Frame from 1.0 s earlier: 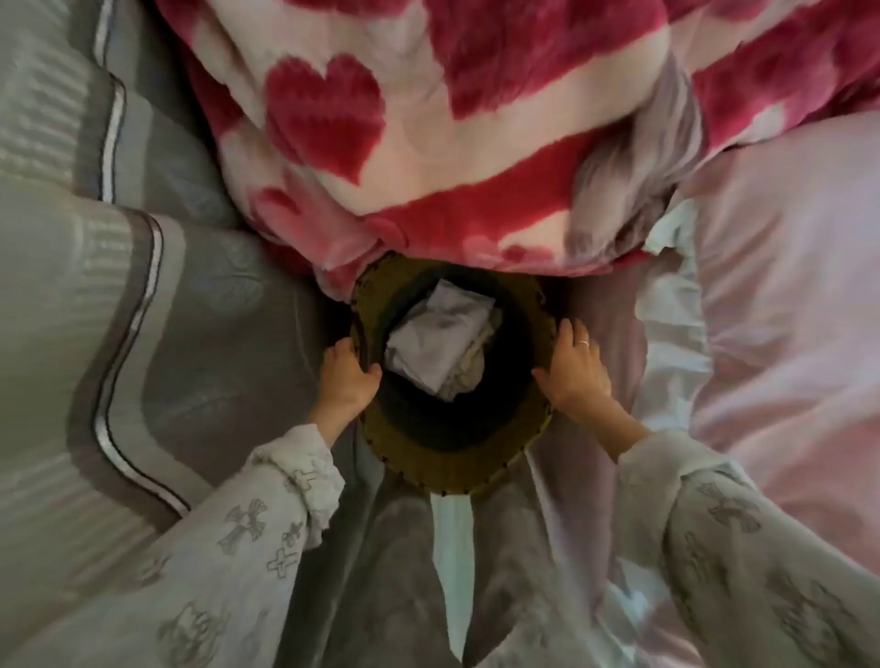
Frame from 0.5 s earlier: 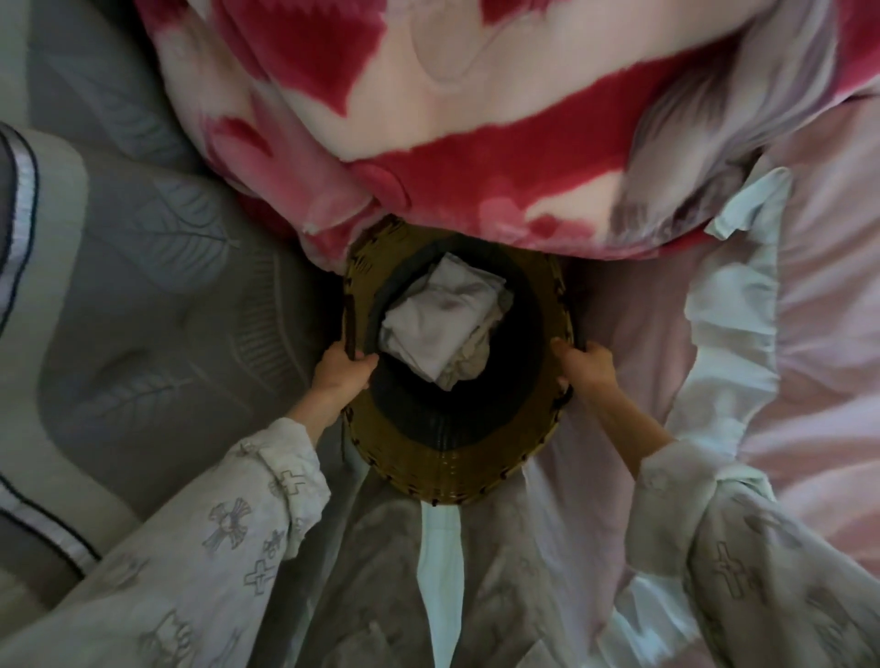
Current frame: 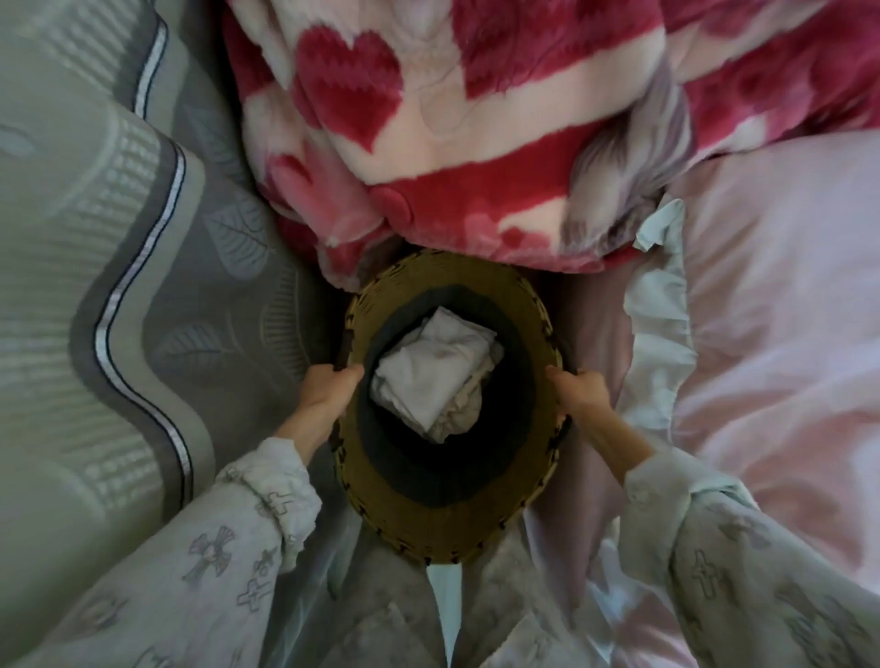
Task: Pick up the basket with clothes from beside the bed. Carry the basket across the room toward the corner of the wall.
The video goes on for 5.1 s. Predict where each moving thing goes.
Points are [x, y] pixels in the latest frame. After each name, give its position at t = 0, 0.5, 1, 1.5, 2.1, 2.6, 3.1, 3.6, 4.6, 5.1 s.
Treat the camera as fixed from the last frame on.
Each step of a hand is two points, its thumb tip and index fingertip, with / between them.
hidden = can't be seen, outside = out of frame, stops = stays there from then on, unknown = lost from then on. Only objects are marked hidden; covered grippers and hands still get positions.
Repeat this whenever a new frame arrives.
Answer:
woven wicker laundry basket with clothes: [448, 404] [447, 553] hidden hidden hidden hidden hidden hidden outside outside
left hand: [359, 369]/[357, 381] [380, 401]/[362, 416] unknown
right hand: [549, 368]/[551, 385] [613, 486]/[619, 521] unknown

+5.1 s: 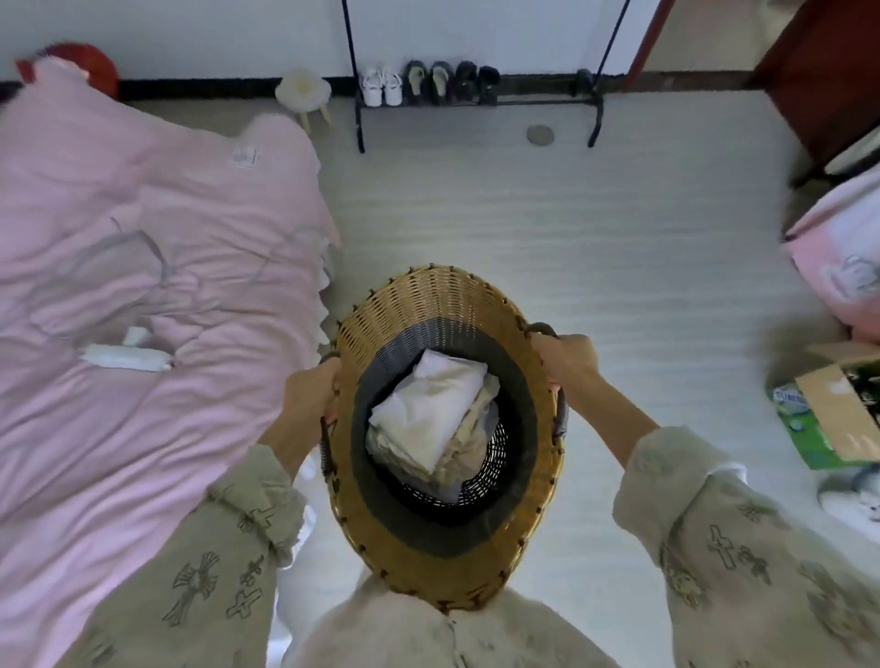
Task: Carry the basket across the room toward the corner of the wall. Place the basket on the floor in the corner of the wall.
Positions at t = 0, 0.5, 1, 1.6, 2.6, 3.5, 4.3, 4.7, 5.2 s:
woven wicker laundry basket with clothes: [444, 435] [394, 214] [374, 73] outside outside outside outside outside outside
left hand: [341, 374]/[328, 381] [308, 175]/[300, 170] [298, 49]/[293, 41] outside outside outside outside outside outside
right hand: [532, 342]/[541, 359] [461, 142]/[467, 138] [410, 7]/[414, 8] outside outside outside outside outside outside

